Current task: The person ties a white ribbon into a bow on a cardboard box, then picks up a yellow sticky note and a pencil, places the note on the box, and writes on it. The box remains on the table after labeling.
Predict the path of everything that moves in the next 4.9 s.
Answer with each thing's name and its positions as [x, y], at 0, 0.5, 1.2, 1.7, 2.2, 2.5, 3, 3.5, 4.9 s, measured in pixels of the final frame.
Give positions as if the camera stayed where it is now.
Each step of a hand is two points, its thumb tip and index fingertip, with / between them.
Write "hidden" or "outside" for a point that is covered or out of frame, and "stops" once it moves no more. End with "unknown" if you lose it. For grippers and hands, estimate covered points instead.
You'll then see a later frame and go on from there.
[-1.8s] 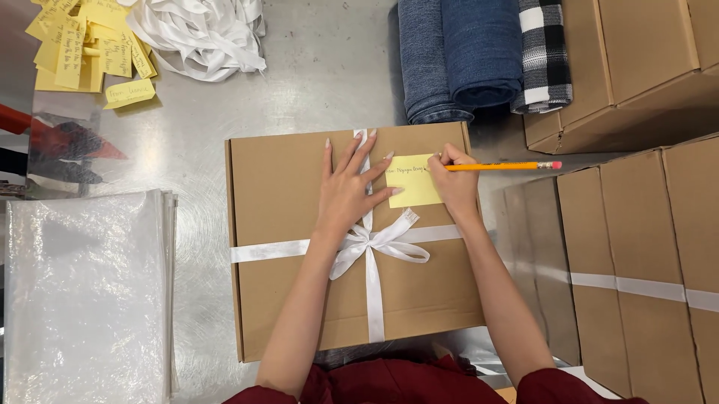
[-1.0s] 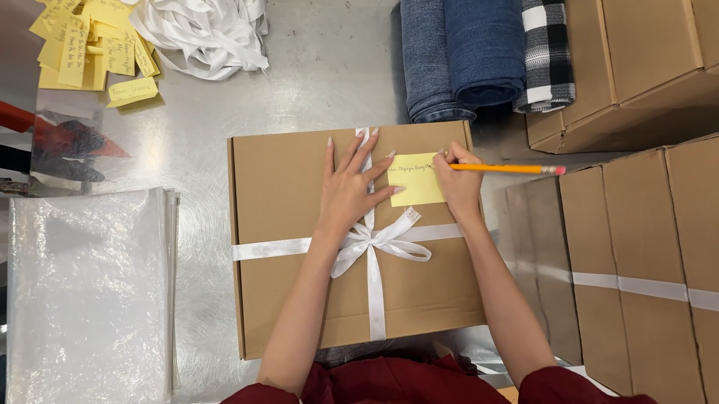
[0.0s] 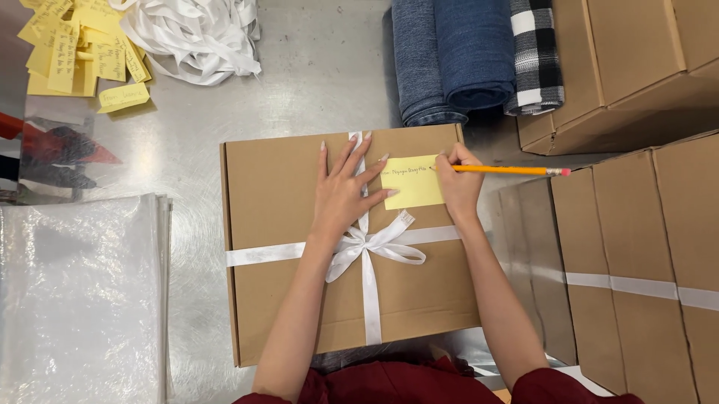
orange pencil with pink eraser: [502, 169] [497, 173] [499, 173] [500, 173] [512, 180] [465, 166] [449, 175] [451, 172] [467, 170]
right hand: [443, 155]/[449, 170] [441, 157]/[448, 173] [446, 158]/[452, 172] [448, 158]/[453, 174] [446, 146]/[452, 169] [397, 163]/[409, 177] [392, 164]/[403, 182] [395, 164]/[405, 181] [406, 163]/[415, 178]

